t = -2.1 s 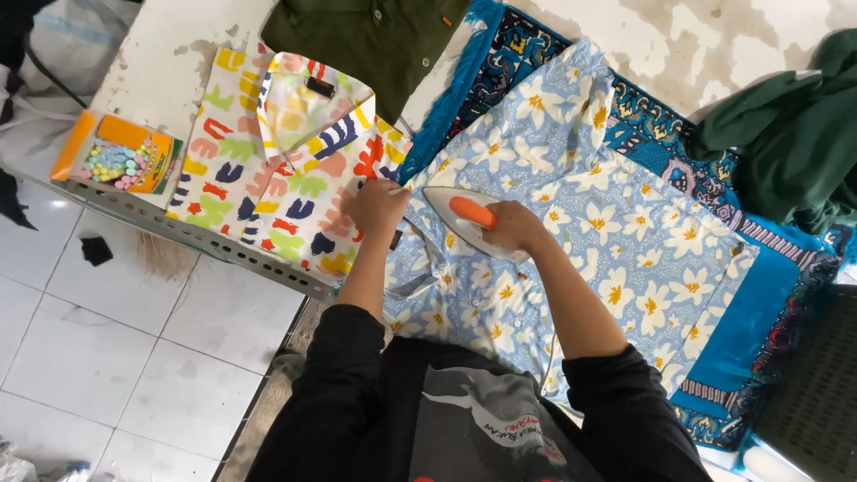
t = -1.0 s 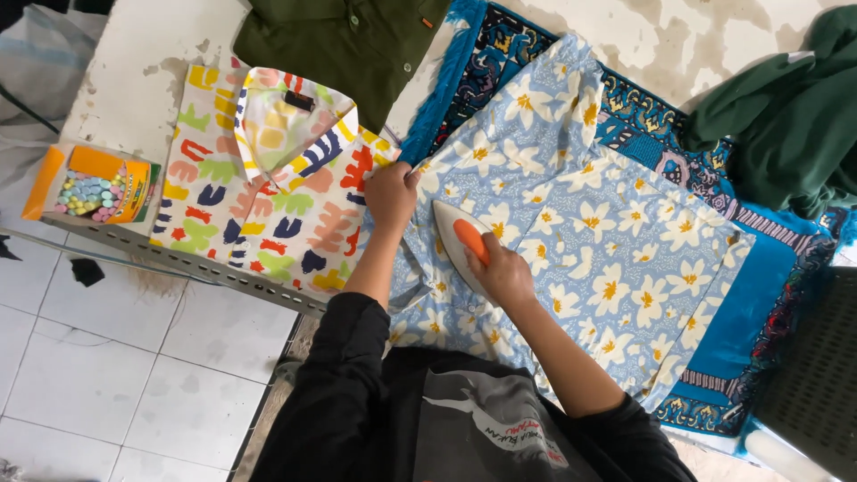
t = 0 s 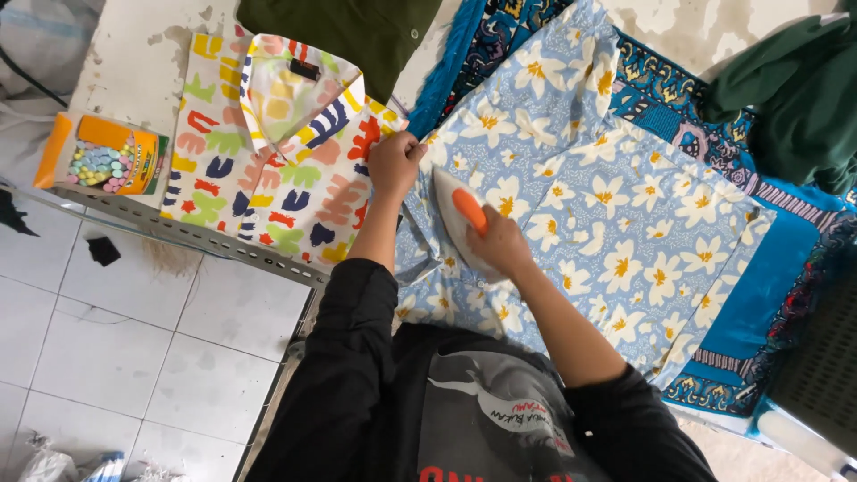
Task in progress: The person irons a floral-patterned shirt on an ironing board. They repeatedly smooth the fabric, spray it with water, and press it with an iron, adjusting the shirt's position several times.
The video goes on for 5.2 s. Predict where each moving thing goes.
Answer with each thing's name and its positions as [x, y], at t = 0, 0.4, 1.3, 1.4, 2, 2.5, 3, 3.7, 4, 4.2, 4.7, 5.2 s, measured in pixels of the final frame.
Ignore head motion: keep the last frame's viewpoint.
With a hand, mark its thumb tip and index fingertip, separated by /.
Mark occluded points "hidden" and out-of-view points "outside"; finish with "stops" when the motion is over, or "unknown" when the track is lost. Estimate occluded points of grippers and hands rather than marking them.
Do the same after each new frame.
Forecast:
white iron with orange handle: [466, 220] [440, 216] [477, 256] [492, 280] [651, 349] [764, 401] [807, 439] [806, 440] [819, 435] [811, 422] stops
light blue floral shirt: [569, 208] [567, 211] [562, 221] [564, 218] [568, 252] stops
left hand: [426, 144]/[416, 144] [395, 188]/[382, 177] [387, 180]/[381, 175] [386, 178]/[380, 174] [377, 187]/[380, 186] [411, 325]/[376, 313] [449, 368]/[430, 347] [452, 385]/[433, 370] [437, 380]/[420, 367] [425, 369]/[404, 359] [404, 332]/[360, 327] [396, 311]/[361, 310]
right hand: [462, 235]/[473, 224] [440, 225]/[453, 209] [482, 265]/[487, 244] [499, 290]/[505, 273] [642, 341]/[648, 337] [740, 394]/[758, 389] [769, 419]/[790, 431] [766, 424]/[779, 429] [780, 422]/[790, 425] [774, 405]/[778, 409] [671, 410]/[670, 422] [608, 400]/[605, 399]

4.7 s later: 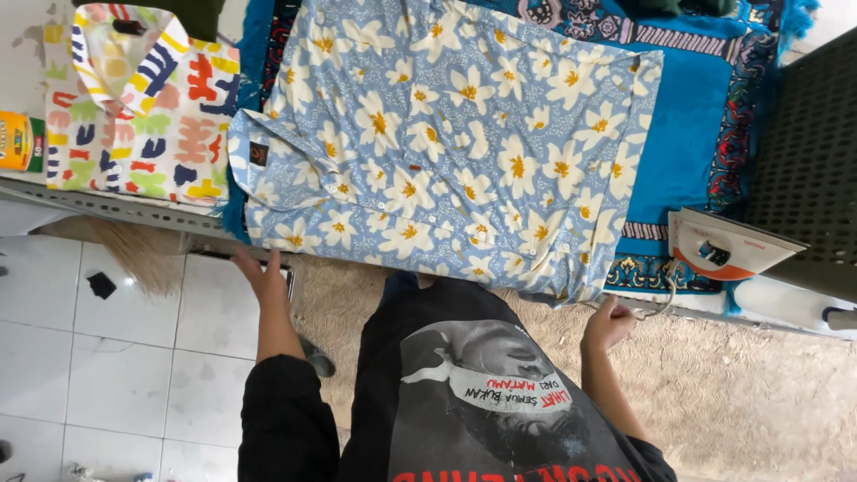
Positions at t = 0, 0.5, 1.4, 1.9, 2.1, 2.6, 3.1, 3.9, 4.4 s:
light blue floral shirt: [439, 145] [444, 147] [440, 158] [439, 146] [440, 151] [502, 2] [465, 12] outside outside
left hand: [272, 245]/[233, 250] [278, 237]/[246, 243] [335, 304]/[331, 287] [258, 205]/[287, 196] [331, 268]/[297, 268] outside [306, 118]/[298, 117] outside outside
right hand: [611, 294]/[616, 309] [539, 298]/[547, 304] [556, 330]/[556, 335] [609, 238]/[604, 245] [566, 281]/[561, 289] [841, 19]/outside [589, 172]/[605, 169] outside [732, 77]/[721, 92]

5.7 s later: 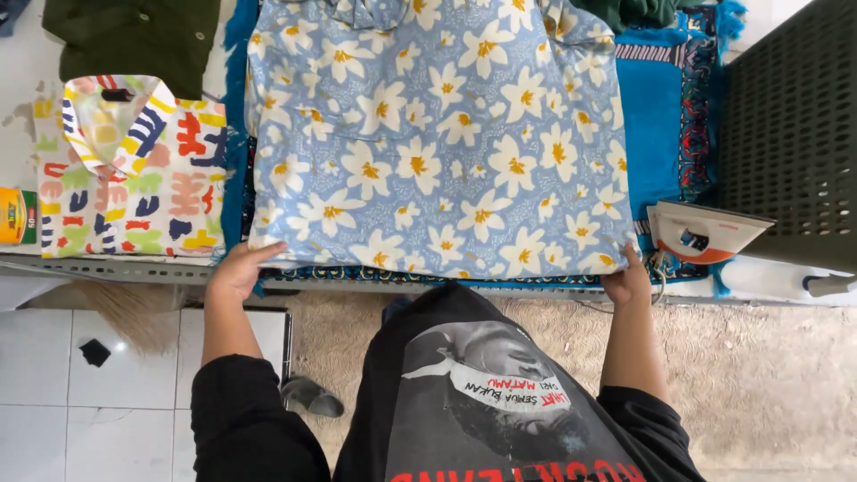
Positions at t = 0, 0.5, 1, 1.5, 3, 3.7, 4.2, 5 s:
light blue floral shirt: [439, 137] [438, 150] [435, 155] [435, 163] [439, 160] [434, 153] [436, 148] [444, 108]
left hand: [281, 248]/[276, 237] [316, 298]/[311, 282] [291, 294]/[300, 290] [316, 335]/[301, 332] [296, 290]/[273, 297] [264, 284]/[257, 287] [289, 226]/[285, 228] [269, 162]/[264, 169]
right hand: [629, 237]/[614, 242] [625, 267]/[637, 282] [631, 277]/[636, 276] [595, 265]/[611, 263] [627, 315]/[619, 322] [635, 292]/[639, 297] [612, 205]/[615, 209] [651, 192]/[656, 193]

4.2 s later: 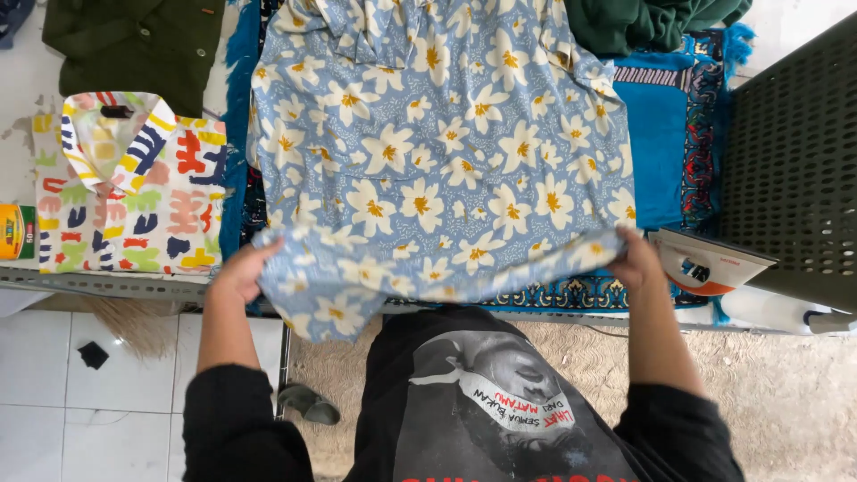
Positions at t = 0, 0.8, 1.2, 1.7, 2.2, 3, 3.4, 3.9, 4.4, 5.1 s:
light blue floral shirt: [442, 161] [450, 120] [442, 158] [441, 172] [449, 185] [445, 178] [444, 167] [426, 161] [428, 143] [431, 125]
left hand: [290, 240]/[286, 241] [271, 175]/[265, 180] [300, 265]/[278, 264] [267, 268]/[268, 270] [293, 323]/[283, 324] [263, 293]/[258, 290] [254, 237]/[259, 243] [266, 237]/[252, 220] [326, 222]/[300, 193] [600, 121]/[615, 113]
right hand: [620, 224]/[622, 226] [660, 211]/[664, 211] [632, 266]/[636, 292] [627, 285]/[634, 287] [632, 294]/[631, 299] [617, 301]/[639, 300] [570, 281]/[595, 265] [567, 280]/[593, 263] [584, 222]/[609, 206] [621, 295]/[631, 298]

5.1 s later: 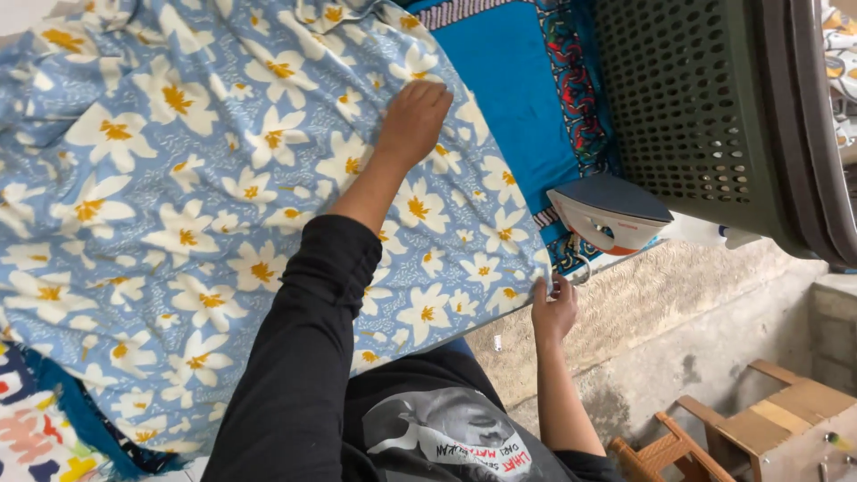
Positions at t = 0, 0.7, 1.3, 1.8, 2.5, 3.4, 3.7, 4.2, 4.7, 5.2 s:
light blue floral shirt: [248, 201] [295, 175] [283, 185] [293, 176] [291, 177] [293, 203] [293, 203] [293, 203] [306, 208] [303, 202]
left hand: [436, 110]/[449, 96] [459, 88]/[450, 89] [470, 98]/[466, 93] [495, 75]/[491, 70] [476, 82]/[471, 84] [478, 160]/[491, 142] [382, 297]/[376, 273] [205, 420]/[158, 447] [183, 458]/[190, 448] [110, 413]/[121, 408]
right hand: [540, 280]/[551, 276] [530, 285]/[541, 288] [542, 289]/[550, 288] [551, 283]/[555, 283] [556, 283]/[555, 287] [563, 283]/[584, 279] [496, 264]/[512, 235] [487, 274]/[505, 238] [482, 293]/[512, 261] [482, 287]/[513, 255]

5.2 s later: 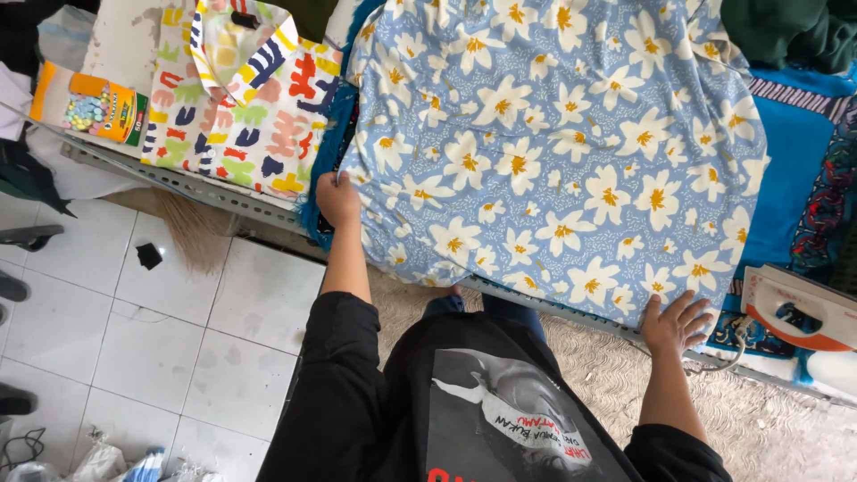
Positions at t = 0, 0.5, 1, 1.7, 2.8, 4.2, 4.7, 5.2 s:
light blue floral shirt: [549, 147] [547, 139] [542, 142] [534, 116] [545, 146] stops
left hand: [341, 172]/[343, 176] [343, 173]/[337, 166] [342, 164]/[340, 169] [332, 160]/[331, 167] [336, 176]/[325, 148] [450, 212]/[462, 187] [450, 241]/[412, 190] [421, 220]/[393, 191]
right hand: [658, 294]/[696, 291] [653, 291]/[689, 289] [653, 293]/[690, 290] [335, 76]/[338, 66] [460, 201]/[473, 176] [603, 255]/[633, 237] [649, 287]/[676, 280] [648, 289]/[678, 280]

